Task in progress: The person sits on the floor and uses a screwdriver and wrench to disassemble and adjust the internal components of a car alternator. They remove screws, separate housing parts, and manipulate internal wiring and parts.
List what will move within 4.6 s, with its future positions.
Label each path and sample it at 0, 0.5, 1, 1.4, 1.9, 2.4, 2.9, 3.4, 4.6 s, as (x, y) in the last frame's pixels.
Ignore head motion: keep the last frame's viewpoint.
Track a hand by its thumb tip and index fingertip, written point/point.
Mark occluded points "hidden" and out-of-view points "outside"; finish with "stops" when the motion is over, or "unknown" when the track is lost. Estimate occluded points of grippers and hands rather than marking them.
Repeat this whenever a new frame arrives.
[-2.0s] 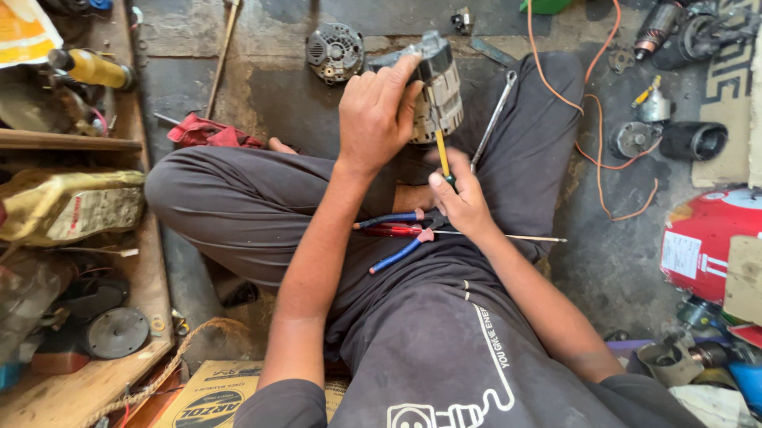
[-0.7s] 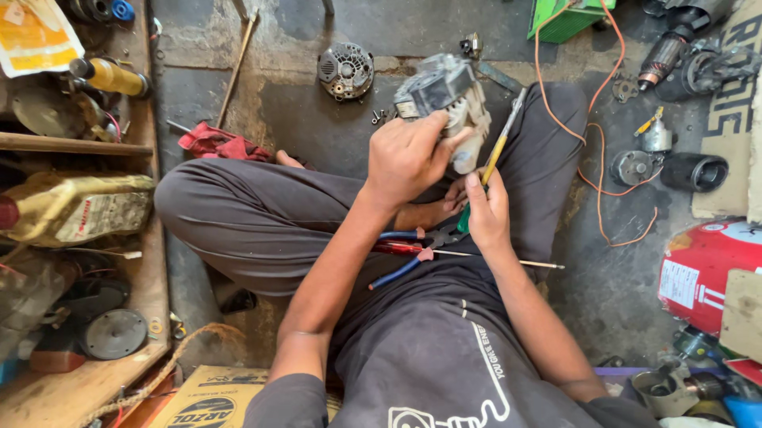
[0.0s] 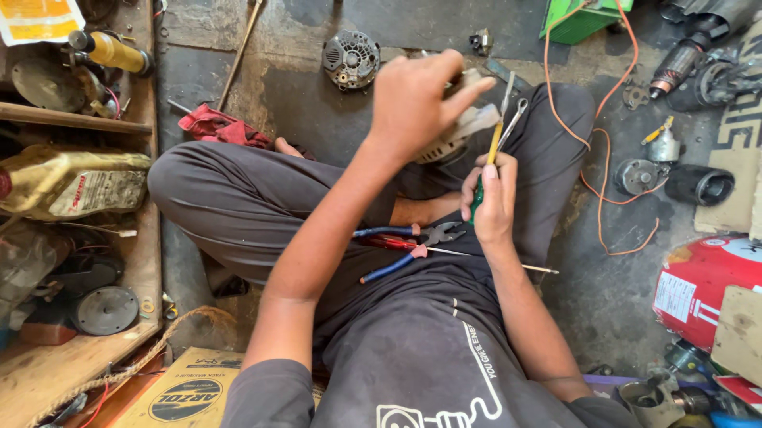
silver car alternator: (458, 121) (432, 134) (430, 127) (429, 125) (429, 123) (443, 123) (438, 127) (435, 125) (439, 130)
green-handled yellow screwdriver: (494, 143) (466, 186) (446, 178) (437, 173) (523, 133) (534, 97) (525, 115) (518, 138) (400, 193)
black alternator rear cover: (423, 75) (417, 99) (412, 92) (410, 91) (410, 89) (428, 83) (427, 88) (423, 87) (430, 88)
left hand: (491, 83)/(451, 82) (423, 134)/(407, 81) (419, 130)/(387, 65) (415, 123)/(386, 62) (411, 119)/(384, 62) (397, 120)/(379, 68) (382, 106)/(392, 91) (362, 94)/(387, 90) (406, 109)/(399, 68)
right hand: (491, 168)/(480, 165) (470, 226)/(483, 193) (448, 211)/(453, 188) (436, 207)/(445, 182) (440, 162)/(493, 140) (472, 128)/(497, 114) (484, 133)/(490, 132) (500, 182)/(499, 163) (404, 220)/(388, 209)

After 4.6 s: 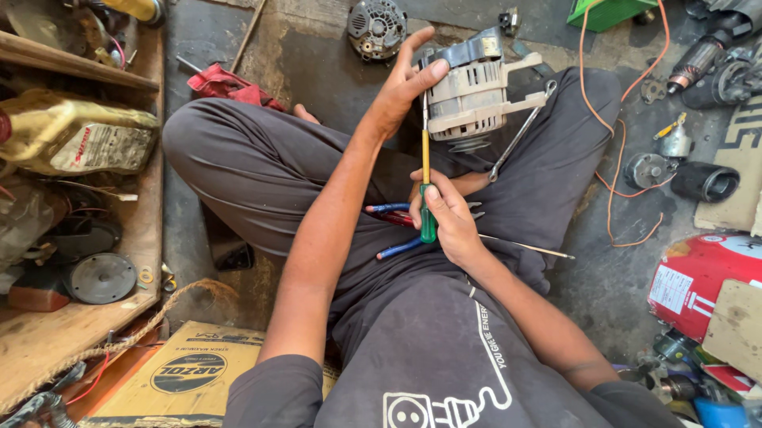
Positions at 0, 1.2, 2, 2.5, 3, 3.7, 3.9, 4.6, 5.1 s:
silver car alternator: (468, 99) (463, 91) (464, 91) (459, 88) (461, 88) (468, 96) (460, 91) stops
green-handled yellow screwdriver: (426, 160) (433, 160) (433, 140) (434, 161) (427, 156) (427, 128) (422, 149) (432, 156) (431, 153)
black alternator rear cover: (464, 52) (452, 47) (453, 49) (447, 47) (451, 45) (460, 55) (448, 46) stops
left hand: (439, 72)/(431, 30) (430, 65)/(422, 26) (440, 78)/(430, 33) (412, 47)/(430, 24) (425, 60)/(428, 29) (440, 78)/(441, 40) (425, 62)/(429, 39) (431, 58)/(436, 49) (430, 57)/(439, 50)
right hand: (429, 187)/(410, 176) (444, 187)/(427, 184) (451, 152)/(430, 162) (447, 193)/(431, 187) (439, 185)/(420, 185) (440, 154)/(422, 163) (436, 173)/(419, 179) (444, 183)/(425, 185) (448, 171)/(429, 183)

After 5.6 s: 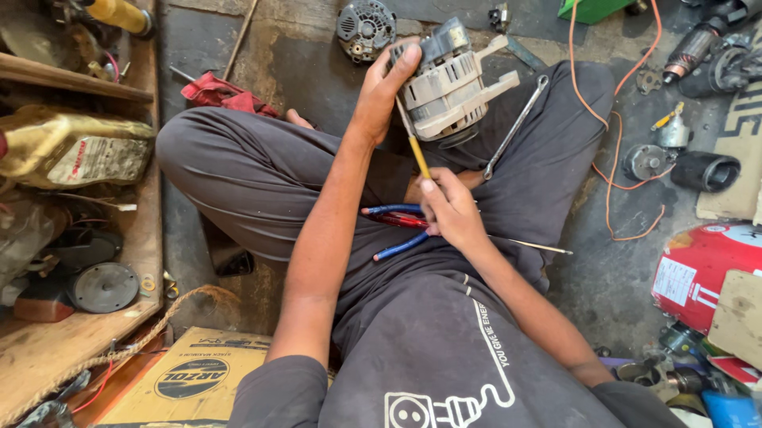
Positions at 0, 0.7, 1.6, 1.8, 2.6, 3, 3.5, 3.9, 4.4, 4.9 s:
silver car alternator: (445, 93) (440, 90) (448, 88) (453, 92) (463, 82) stops
green-handled yellow screwdriver: (418, 156) (557, 105) (532, 56) (540, 63) (527, 47) (529, 47) (501, 97) (482, 130) (484, 132) (527, 46)
black alternator rear cover: (431, 45) (347, 30) (339, 70) stops
left hand: (409, 54)/(421, 44) (372, 36)/(317, 30) (438, 90)/(429, 73) (454, 115)/(424, 50) (456, 132)/(428, 50) (433, 117)/(421, 61) (436, 117)/(424, 64) (435, 118)/(423, 65) (434, 120)/(422, 65) (449, 129)/(424, 58)
right hand: (426, 181)/(419, 184) (528, 114)/(526, 136) (514, 62)/(498, 80) (514, 74)/(506, 78) (499, 71)/(494, 58) (502, 70)/(498, 53) (501, 73)/(501, 56) (499, 75)/(500, 58) (503, 75)/(497, 61) (502, 69)/(499, 57)

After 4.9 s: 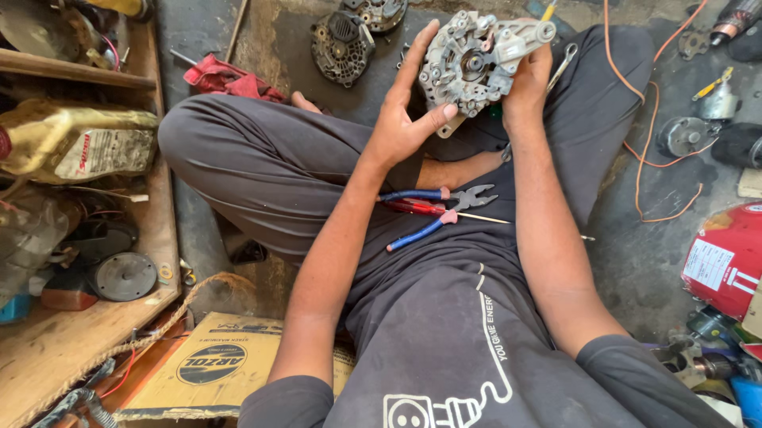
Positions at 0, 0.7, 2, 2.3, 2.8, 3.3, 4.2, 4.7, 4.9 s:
green-handled yellow screwdriver: (548, 13) (547, 12) (546, 18) (544, 20) (548, 18) (543, 21) (547, 19) (532, 103) (510, 129)
left hand: (456, 113)/(428, 33) (461, 111)/(427, 33) (472, 107)/(426, 29) (470, 106)/(425, 31) (475, 113)/(426, 27) (472, 108)/(430, 32) (473, 105)/(431, 28) (452, 123)/(437, 31) (434, 110)/(424, 29)
right hand: (519, 40)/(516, 26) (518, 40)/(512, 27) (511, 48)/(514, 27) (510, 46)/(514, 27) (512, 47)/(514, 30) (514, 50)/(512, 31) (518, 41)/(512, 32) (505, 118)/(500, 124) (489, 146)/(486, 148)

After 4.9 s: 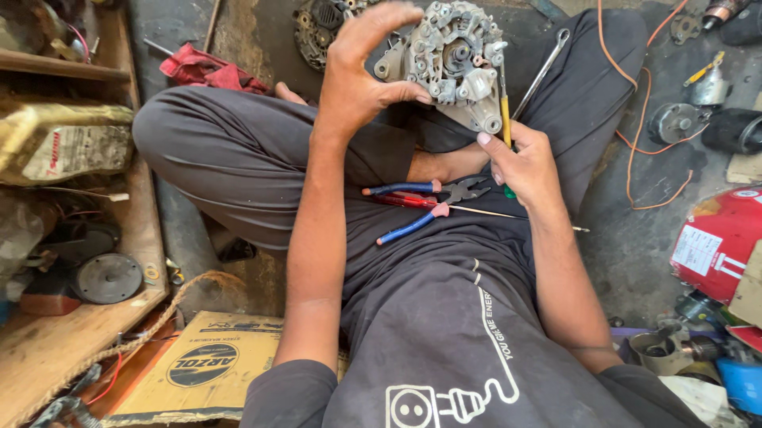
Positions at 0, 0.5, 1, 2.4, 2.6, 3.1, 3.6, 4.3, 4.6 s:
silver car alternator: (455, 58) (459, 54) (459, 54) (470, 44) (465, 45) (463, 57) stops
green-handled yellow screwdriver: (505, 117) (565, 110) (499, 97) (563, 46) (555, 47) (540, 85) (562, 83) (526, 78) (535, 69)
left hand: (426, 98)/(414, 10) (473, 112)/(422, 3) (446, 117)/outside (462, 15)/outside (458, 29)/outside (454, 48)/outside (449, 42)/outside (449, 42)/outside (450, 44)/outside
right hand: (483, 134)/(480, 136) (521, 106)/(524, 94) (476, 107)/(495, 82) (522, 56)/(549, 28) (515, 68)/(525, 44) (505, 100)/(513, 77) (557, 93)/(570, 63) (534, 91)/(526, 67) (547, 84)/(538, 59)

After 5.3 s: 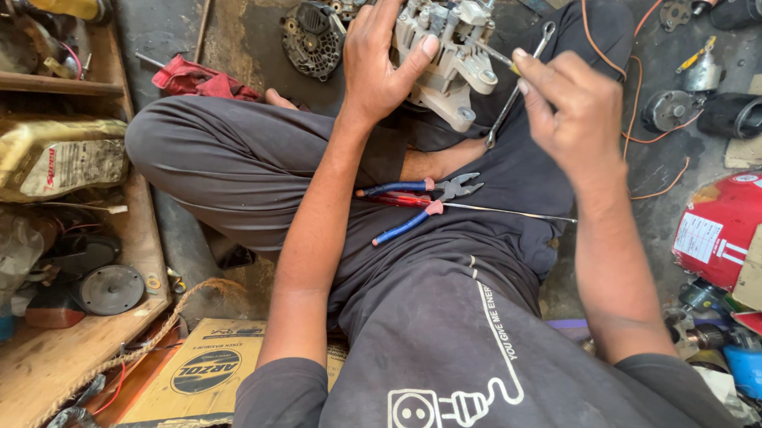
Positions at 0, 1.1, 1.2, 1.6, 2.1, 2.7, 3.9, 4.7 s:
silver car alternator: (448, 53) (447, 54) (446, 57) (415, 80) (415, 73) (440, 73) stops
green-handled yellow screwdriver: (514, 67) (517, 97) (508, 91) (429, 161) (442, 158) (513, 128) (503, 110) (479, 110)
left hand: (434, 44)/outside (433, 44)/outside (429, 57)/outside (355, 7)/(380, 35) (354, 0)/(380, 35) (411, 3)/(425, 25) (413, 5)/(424, 29) (413, 9)/(427, 14)
right hand: (523, 83)/(517, 59) (514, 80)/(491, 114) (494, 92)/(475, 120) (397, 170)/(411, 172) (411, 163)/(420, 163) (518, 129)/(526, 135) (504, 114)/(514, 112) (460, 114)/(458, 68)

